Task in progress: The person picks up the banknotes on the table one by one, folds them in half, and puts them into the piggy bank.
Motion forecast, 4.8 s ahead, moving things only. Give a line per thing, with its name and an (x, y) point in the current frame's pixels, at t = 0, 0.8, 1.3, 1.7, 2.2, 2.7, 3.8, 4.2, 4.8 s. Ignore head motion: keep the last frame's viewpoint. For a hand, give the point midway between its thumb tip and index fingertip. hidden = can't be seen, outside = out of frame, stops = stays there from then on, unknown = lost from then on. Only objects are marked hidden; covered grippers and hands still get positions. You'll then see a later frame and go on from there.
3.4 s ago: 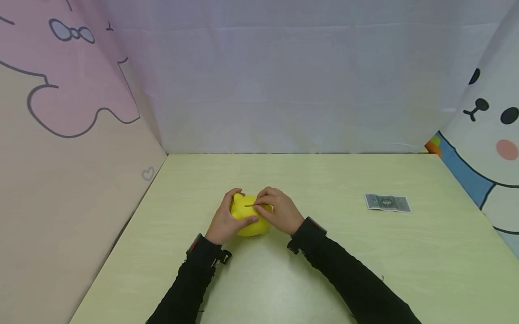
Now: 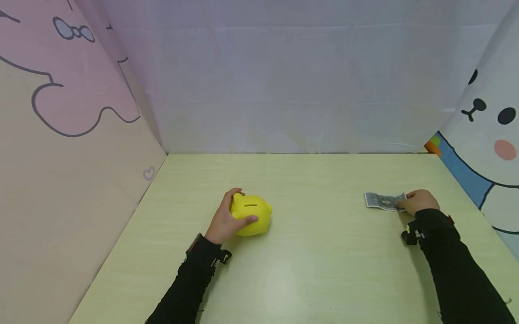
gray-green banknote: (386, 202) (384, 200) (377, 192) (367, 186) (350, 180) (326, 177) (295, 185) stops
left hand: (248, 203) (248, 202) (246, 201) (244, 198) (245, 190) (264, 186) (282, 186) (279, 186) (275, 183)
right hand: (404, 202) (401, 195) (393, 191) (382, 186) (364, 181) (342, 181) (309, 186) stops

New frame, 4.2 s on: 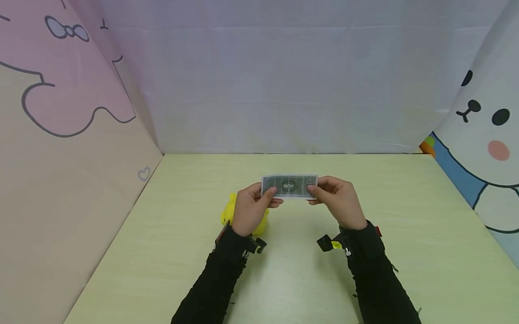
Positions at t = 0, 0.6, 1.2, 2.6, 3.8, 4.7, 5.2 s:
left hand: (277, 188) (273, 185) (271, 185) (287, 191) (285, 192) (283, 190) (278, 186)

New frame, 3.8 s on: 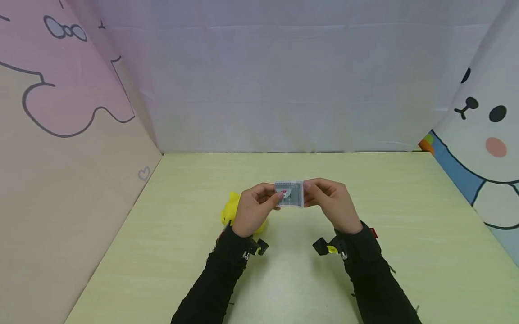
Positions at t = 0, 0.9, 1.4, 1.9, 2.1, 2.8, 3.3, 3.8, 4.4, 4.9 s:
right hand: (301, 186) (296, 194) (297, 192) (297, 192) (297, 192) (295, 194) (294, 195) (291, 194) (295, 190) (293, 195)

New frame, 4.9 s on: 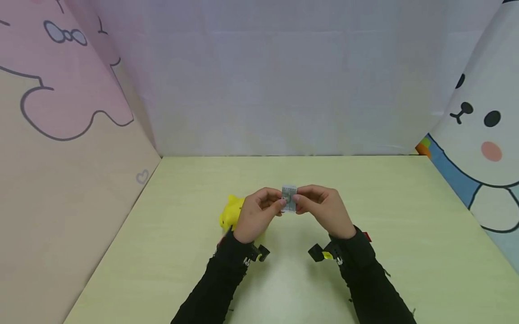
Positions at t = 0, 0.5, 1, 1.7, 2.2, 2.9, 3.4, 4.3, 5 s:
left hand: (284, 200) (286, 201) (282, 197) (286, 200) (289, 202) (292, 205) stops

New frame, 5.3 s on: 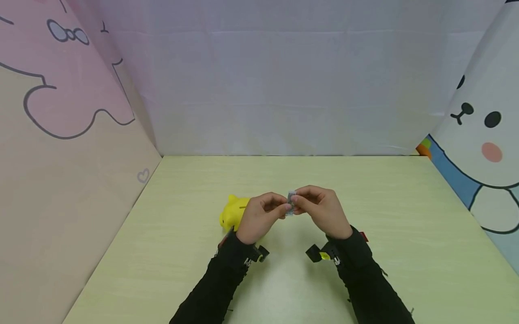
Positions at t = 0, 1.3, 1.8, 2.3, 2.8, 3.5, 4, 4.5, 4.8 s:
gray-green banknote: (291, 203) (271, 197) (262, 199) (254, 200) (251, 199) (247, 202) stops
left hand: (288, 206) (242, 196) (240, 198) stops
right hand: (291, 199) (270, 193) (260, 196) (252, 197) (249, 197) (246, 202) stops

